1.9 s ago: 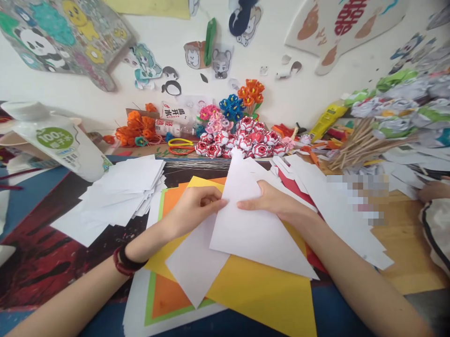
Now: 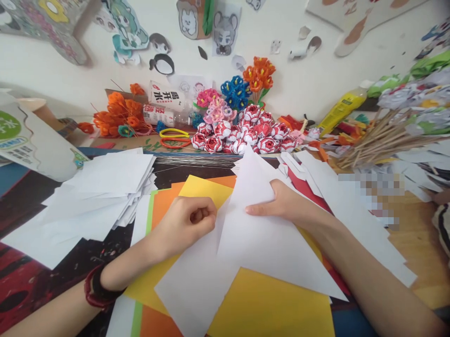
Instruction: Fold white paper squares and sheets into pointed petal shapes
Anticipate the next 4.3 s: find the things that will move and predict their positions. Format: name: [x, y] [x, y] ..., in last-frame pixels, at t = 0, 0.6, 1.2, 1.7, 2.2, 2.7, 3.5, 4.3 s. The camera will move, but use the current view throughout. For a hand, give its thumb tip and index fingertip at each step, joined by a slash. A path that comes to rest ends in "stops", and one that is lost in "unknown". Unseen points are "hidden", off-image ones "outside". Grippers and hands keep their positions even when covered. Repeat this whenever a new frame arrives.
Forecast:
white square paper with diagonal fold: [269, 232] [270, 234] [273, 244] [278, 259] [279, 282] [282, 282] [285, 283] [281, 286]
left hand: [210, 218]/[210, 225] [205, 220]/[196, 229] unknown
right hand: [249, 216]/[245, 202] [250, 215]/[245, 201] [254, 222]/[248, 204] [263, 249]/[238, 216] [249, 213]/[250, 212] [244, 223]/[257, 221] [246, 230]/[248, 223] [245, 232]/[249, 227]

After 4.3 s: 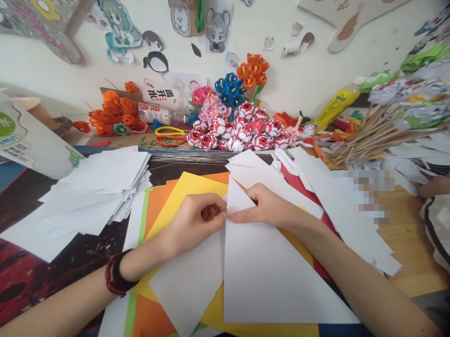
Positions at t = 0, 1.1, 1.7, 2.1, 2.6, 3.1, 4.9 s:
white square paper with diagonal fold: [267, 273] [269, 273] [269, 274] [270, 275] [268, 270] [258, 248] hidden
white rectangular paper strip: [191, 279] [191, 279] [191, 279] [191, 279] [191, 279] [191, 279] [240, 236]
left hand: [223, 215]/[224, 219] [219, 206]/[210, 218] [228, 207]/[227, 215] [227, 205]/[224, 211] [201, 300]/[156, 328] [222, 279]/[225, 242] [221, 214]/[222, 204]
right hand: [234, 224]/[240, 220] [237, 223]/[236, 216] [235, 221]/[237, 217] [236, 222]/[239, 216] [251, 199]/[243, 198] [322, 194]/[276, 178] unknown

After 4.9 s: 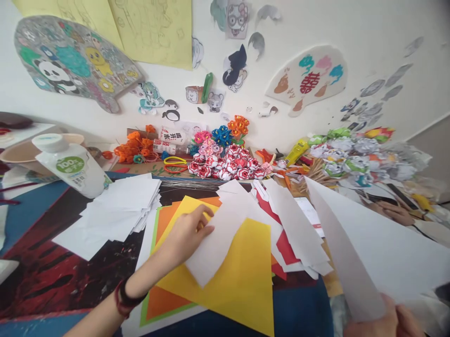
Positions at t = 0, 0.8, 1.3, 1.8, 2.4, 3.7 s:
white square paper with diagonal fold: hidden [397, 268] [263, 248] [321, 253] [248, 243] [223, 237]
white rectangular paper strip: [219, 236] [291, 224] [272, 217] stops
yellow paper sheet: [217, 257] [217, 257] [217, 257] [203, 249] [208, 242] [208, 242]
left hand: [211, 227]/[213, 221] [269, 232]/[278, 227] [221, 207]/[230, 209] [207, 255]/[218, 239] [207, 217]/[212, 218] [190, 224]/[205, 222]

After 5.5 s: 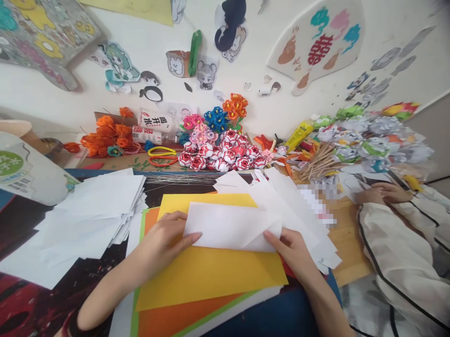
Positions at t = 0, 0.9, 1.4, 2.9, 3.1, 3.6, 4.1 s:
white square paper with diagonal fold: [232, 227] [224, 222] stops
left hand: [198, 233]/[193, 240] [203, 244]/[226, 229] [200, 245]/[225, 229] [201, 244]/[226, 228] [201, 244]/[226, 228] [207, 248]/[224, 228] [207, 245]/[224, 227]
right hand: [266, 233]/[261, 240] [254, 235]/[248, 215] [249, 242]/[242, 226] [243, 242]/[249, 215] stops

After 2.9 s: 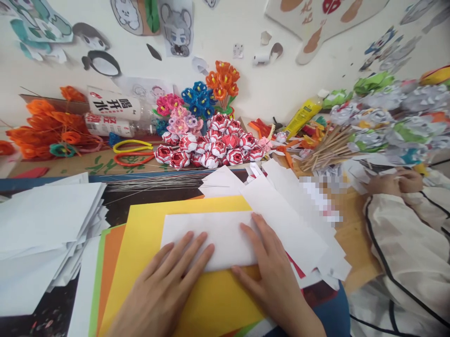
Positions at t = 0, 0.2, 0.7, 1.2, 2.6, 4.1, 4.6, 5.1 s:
left hand: [180, 276]/[212, 250] [180, 276]/[212, 250] [189, 278]/[211, 250] [189, 274]/[211, 249] [192, 274]/[212, 247] [194, 292]/[219, 268] [207, 320]/[224, 269] [199, 326]/[225, 278]
right hand: [235, 262]/[243, 226] [235, 262]/[242, 227] [236, 261]/[240, 226] [236, 262]/[240, 227] [235, 261]/[241, 225] [238, 249]/[241, 226] stops

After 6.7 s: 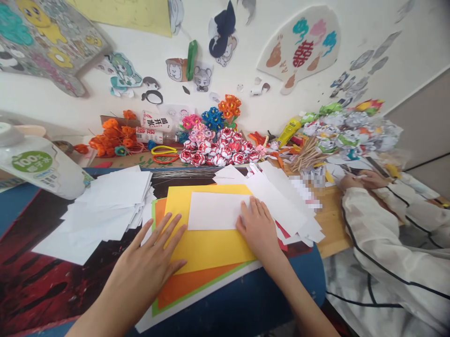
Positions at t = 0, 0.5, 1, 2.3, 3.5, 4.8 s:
left hand: [189, 257]/[189, 227] [231, 217]/[239, 205] [231, 216]/[240, 204] [232, 214]/[235, 207] [229, 208]/[241, 202] [225, 214]/[224, 216]
right hand: [243, 216]/[243, 203] [243, 216]/[245, 202] [244, 215]/[243, 202] [217, 229]/[233, 232] [260, 226]/[278, 237] [237, 208]/[235, 214]

